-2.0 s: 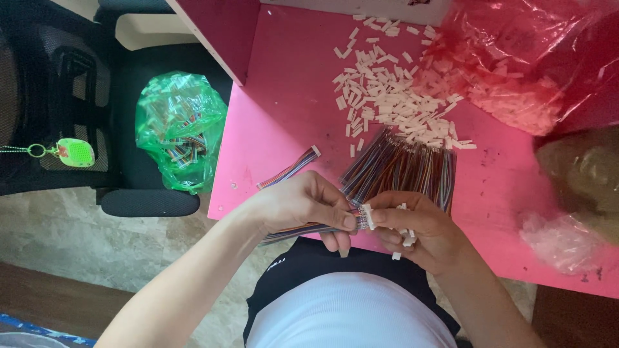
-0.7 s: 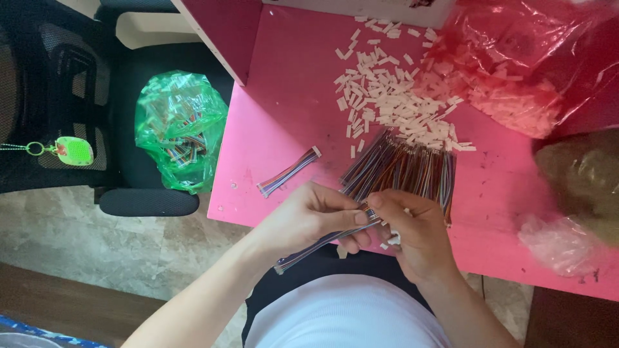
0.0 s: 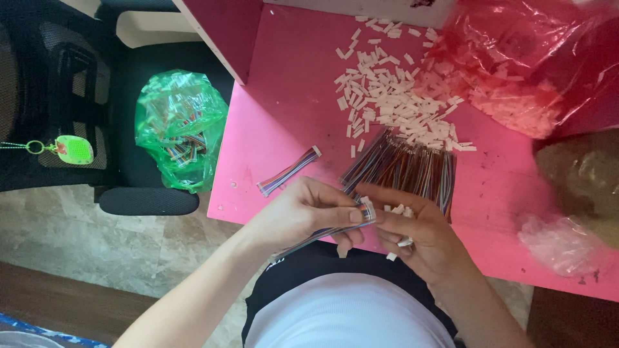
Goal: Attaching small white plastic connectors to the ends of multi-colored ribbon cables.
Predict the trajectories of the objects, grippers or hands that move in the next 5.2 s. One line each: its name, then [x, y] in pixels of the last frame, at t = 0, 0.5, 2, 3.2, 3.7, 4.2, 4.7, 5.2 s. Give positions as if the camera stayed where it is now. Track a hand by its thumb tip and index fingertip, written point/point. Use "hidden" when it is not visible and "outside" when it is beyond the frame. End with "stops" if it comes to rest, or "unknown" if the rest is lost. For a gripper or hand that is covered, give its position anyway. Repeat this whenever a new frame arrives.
multi-colored ribbon cable: [319, 235] [314, 229] [313, 227] [332, 206] [322, 207] [324, 211] [287, 169] [294, 159]
handful of white plastic connectors: [401, 224] [407, 232] [409, 226] [408, 223] [411, 231] [409, 232] [431, 211] [406, 223]
left hand: [358, 212]/[364, 221] [353, 217]/[357, 227] [357, 218]/[353, 227] [360, 206]/[353, 205] [356, 221]/[357, 212] [361, 225]/[357, 218] [319, 160]/[316, 157] [354, 192]/[342, 189]
right hand: [378, 217]/[361, 193] [383, 214]/[370, 208] [379, 214]/[372, 210] [383, 203]/[375, 200] [386, 200]/[376, 201] [385, 203]/[376, 205] [437, 173]/[418, 191] [392, 190]/[381, 198]

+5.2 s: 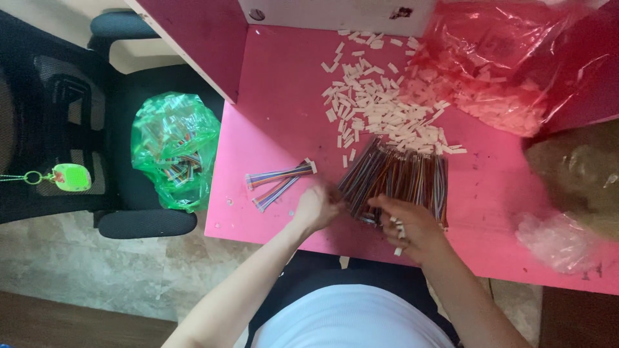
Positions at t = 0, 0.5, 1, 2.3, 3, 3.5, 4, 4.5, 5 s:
multi-colored ribbon cable: hidden [384, 192] [387, 179] [347, 248] [342, 248] [338, 250] [329, 256] [336, 241] [316, 244]
handful of white plastic connectors: [399, 230] [421, 250] [409, 253] [415, 232] [411, 233] [412, 243] [402, 218] [399, 227] [405, 237]
left hand: [347, 202]/[336, 200] [345, 179]/[353, 186] [378, 217]/[385, 220] [377, 214]/[382, 220] [370, 215]/[378, 218] [371, 212]/[378, 219] [361, 231]/[367, 237] [365, 218]/[374, 222] [359, 230]/[363, 239]
right hand: [384, 198]/[373, 207] [396, 224]/[396, 238] [381, 227]/[377, 235] [391, 190]/[374, 202] [392, 188]/[407, 218] [386, 194]/[369, 207] [404, 198]/[381, 189] [385, 198]/[371, 191] [388, 213]/[376, 213]

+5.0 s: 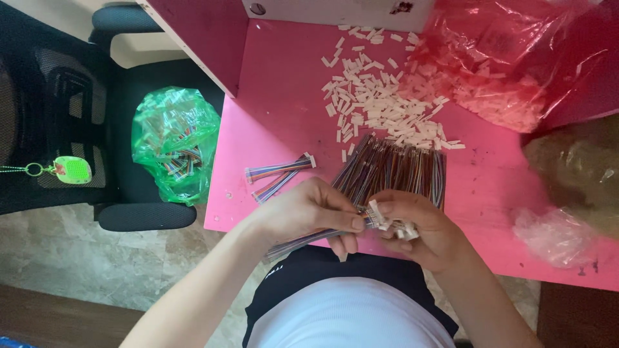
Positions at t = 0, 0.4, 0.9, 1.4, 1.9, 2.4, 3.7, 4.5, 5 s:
multi-colored ribbon cable: [315, 235] [312, 228] [311, 227] [307, 227] [305, 228] [309, 225] [315, 205] [316, 198] [298, 187]
handful of white plastic connectors: [403, 229] [404, 228] [407, 228] [404, 217] [397, 210] [395, 209] [396, 208] [402, 225] [400, 218]
left hand: [358, 220]/[361, 229] [358, 216]/[356, 228] [357, 216]/[355, 227] [354, 220]/[351, 230] [352, 219]/[349, 229] [349, 214]/[348, 225] [353, 211]/[343, 214] [350, 221]/[351, 211] [326, 190]/[333, 182]
right hand: [387, 205]/[375, 206] [384, 204]/[372, 203] [383, 206]/[371, 204] [379, 210]/[367, 205] [369, 214]/[362, 208] [368, 209]/[363, 204] [372, 204]/[366, 198] [380, 195]/[373, 195] [383, 188]/[378, 189]

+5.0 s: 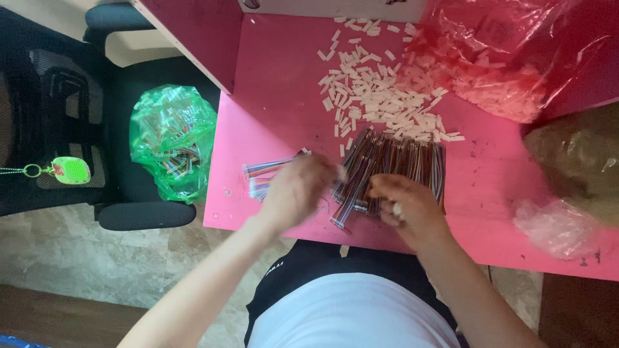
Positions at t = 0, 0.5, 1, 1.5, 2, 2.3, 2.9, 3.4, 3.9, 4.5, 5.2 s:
multi-colored ribbon cable: [293, 182] [274, 158] stops
multi-colored ribbon cable: hidden hidden [358, 173] [341, 174] [333, 214] [335, 240] [335, 243] [329, 244] [325, 239] [325, 228] [328, 229]
handful of white plastic connectors: [398, 211] [399, 221] [380, 246] [385, 239] [396, 228] [404, 219] [409, 225] [404, 228] [398, 226] [395, 228] [391, 230]
left hand: [322, 185]/[329, 176] [332, 212]/[329, 204] [352, 222]/[353, 194] [356, 213]/[367, 207] [344, 168]/[355, 165] [370, 208]/[374, 209] [372, 210]/[381, 213] [365, 208]/[374, 211] [360, 204]/[367, 209] [357, 196]/[367, 201] [353, 195]/[364, 198]
right hand: [380, 181]/[375, 182] [389, 189]/[376, 199] [354, 219]/[357, 235] [357, 227]/[350, 233] [361, 221]/[350, 224] [381, 180]/[366, 191] [388, 184]/[381, 207] [384, 186]/[371, 203] [387, 182]/[382, 219] [378, 188]/[364, 197] [378, 189]/[369, 202]

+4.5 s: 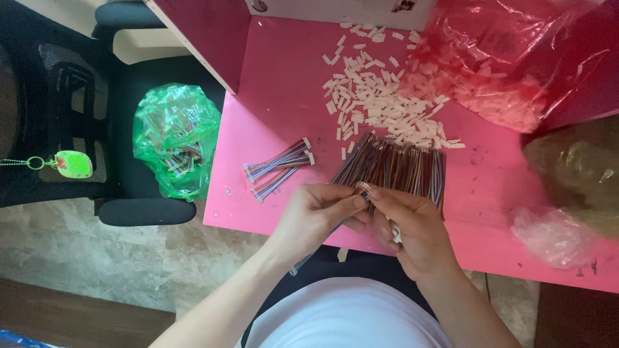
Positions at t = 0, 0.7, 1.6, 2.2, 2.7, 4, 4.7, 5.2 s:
multi-colored ribbon cable: [327, 230] [329, 231] [310, 236] [319, 238] [316, 237] [307, 226] stops
handful of white plastic connectors: [396, 232] [392, 234] [388, 224] [389, 218] [389, 238] [400, 233] [389, 213] [389, 210]
left hand: [360, 200]/[369, 205] [355, 198]/[366, 202] [345, 207]/[355, 212] [350, 218]/[359, 223] [352, 225]/[358, 232] [352, 215]/[349, 224] [347, 214]/[343, 220] [343, 208]/[342, 216]
right hand: [380, 192]/[366, 201] [380, 193]/[371, 206] [389, 199]/[357, 190] [382, 192]/[373, 190] [371, 216]/[356, 216] [374, 208]/[362, 205] [361, 211]/[357, 209] [359, 210]/[356, 203]

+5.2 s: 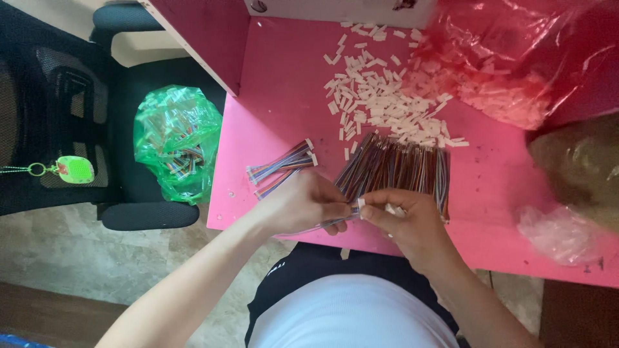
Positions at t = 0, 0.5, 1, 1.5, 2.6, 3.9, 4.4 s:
multi-colored ribbon cable: [311, 226] [309, 211] [309, 204] [303, 198] [278, 160] stops
handful of white plastic connectors: [395, 211] [386, 213] [383, 211] [384, 226] [408, 207] [391, 219] hidden
left hand: [348, 210]/[347, 218] [345, 210]/[339, 220] [341, 206]/[333, 213] [334, 207]/[340, 199] [349, 196]/[333, 189] [353, 184]/[364, 180] [321, 125]/[339, 129]
right hand: [363, 211]/[361, 204] [364, 204]/[357, 199] [361, 199]/[355, 197] [363, 197]/[359, 196] [401, 174]/[393, 186] [364, 211]/[357, 218] [365, 219]/[358, 236]

